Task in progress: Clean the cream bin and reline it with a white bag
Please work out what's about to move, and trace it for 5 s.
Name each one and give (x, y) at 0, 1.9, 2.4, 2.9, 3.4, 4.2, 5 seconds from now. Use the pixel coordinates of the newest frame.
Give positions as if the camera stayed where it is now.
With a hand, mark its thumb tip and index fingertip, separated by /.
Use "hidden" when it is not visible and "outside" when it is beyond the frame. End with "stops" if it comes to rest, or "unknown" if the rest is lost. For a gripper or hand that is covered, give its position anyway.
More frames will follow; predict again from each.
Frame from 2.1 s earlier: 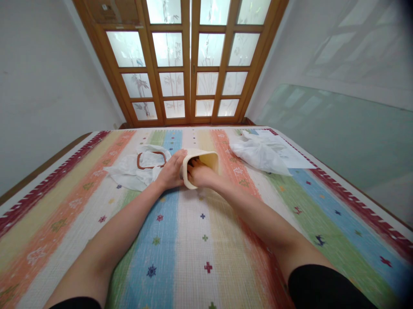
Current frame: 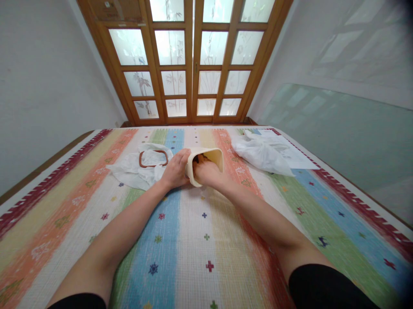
cream plastic bin: (204, 166) (186, 154) (180, 150) stops
grey cleaning cloth: (199, 159) (213, 149) (208, 152) stops
brown bin rim ring: (154, 158) (154, 158) (154, 158) (155, 159) (133, 150) hidden (135, 181)
white plastic bag: (137, 169) (137, 169) (137, 169) (137, 169) (136, 181) (170, 185) (187, 185)
left hand: (193, 177)/(191, 152) (178, 157)/(172, 141) (149, 154)/(143, 150) (146, 161)/(144, 155) (123, 152)/(123, 148) unknown
right hand: (194, 171)/(193, 166) (217, 152)/(218, 152) (210, 147)/(208, 142) (173, 178)/(168, 176) (167, 185)/(169, 186) (217, 156)/(217, 156) (221, 131)/(223, 138)

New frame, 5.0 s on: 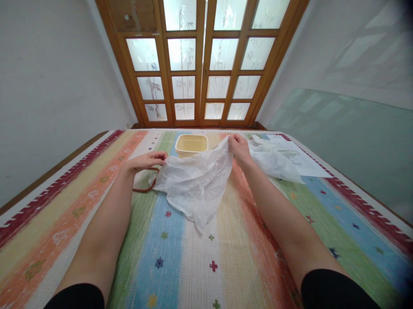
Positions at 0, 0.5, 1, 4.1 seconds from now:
white plastic bag: (196, 184) (193, 167) (164, 142) (173, 154)
left hand: (166, 165)/(166, 164) (153, 137)/(160, 140) (124, 118)/(137, 114) (178, 145)/(180, 148)
right hand: (229, 135)/(231, 142) (238, 128)/(240, 134) (231, 131)/(230, 133) (186, 145)/(188, 146)

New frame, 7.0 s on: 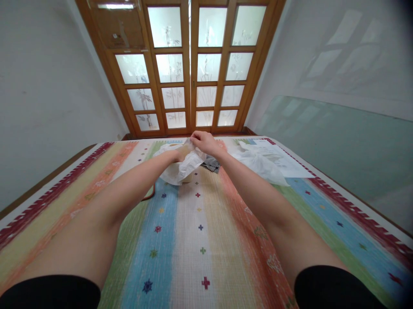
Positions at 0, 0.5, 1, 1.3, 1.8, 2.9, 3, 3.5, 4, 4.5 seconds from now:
white plastic bag: (182, 166) (186, 171) (189, 173) (187, 174) (187, 173) (184, 175) (184, 173) (182, 170) stops
right hand: (192, 139)/(191, 142) (200, 138)/(199, 141) (205, 152)/(205, 154) (204, 154)/(204, 156) (195, 145)/(193, 147) (191, 169)/(187, 163) (190, 171)/(186, 168) (201, 166)/(195, 159) (206, 163)/(202, 161) (189, 147)/(184, 147)

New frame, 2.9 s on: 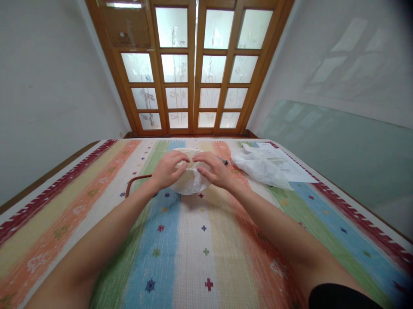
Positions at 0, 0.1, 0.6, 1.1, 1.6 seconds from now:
left hand: (187, 164)/(190, 163) (192, 173)/(193, 171) (187, 171)/(184, 171) (181, 163)/(179, 166) (173, 154)/(177, 149)
right hand: (198, 169)/(193, 163) (196, 171)/(192, 168) (205, 167)/(200, 159) (210, 164)/(206, 161) (195, 147)/(189, 147)

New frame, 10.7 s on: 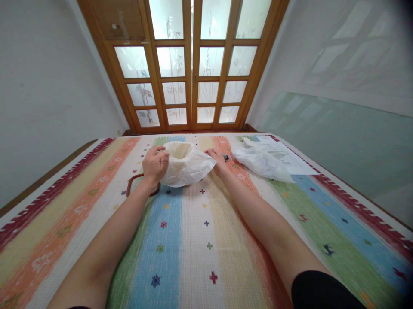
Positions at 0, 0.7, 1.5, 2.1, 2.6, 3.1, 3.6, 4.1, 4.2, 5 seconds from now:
left hand: (167, 153)/(167, 160) (182, 161)/(181, 158) (180, 161)/(177, 162) (175, 164)/(175, 163) (177, 167)/(177, 164) (177, 164)/(175, 162) (179, 166)/(175, 164) stops
right hand: (207, 150)/(207, 154) (192, 164)/(193, 160) (187, 161)/(186, 160) (190, 161)/(188, 161) (194, 159)/(188, 158) (189, 166)/(191, 165) (192, 163)/(192, 161) (195, 160)/(188, 160) (196, 159)/(188, 158) (185, 167)/(186, 164)

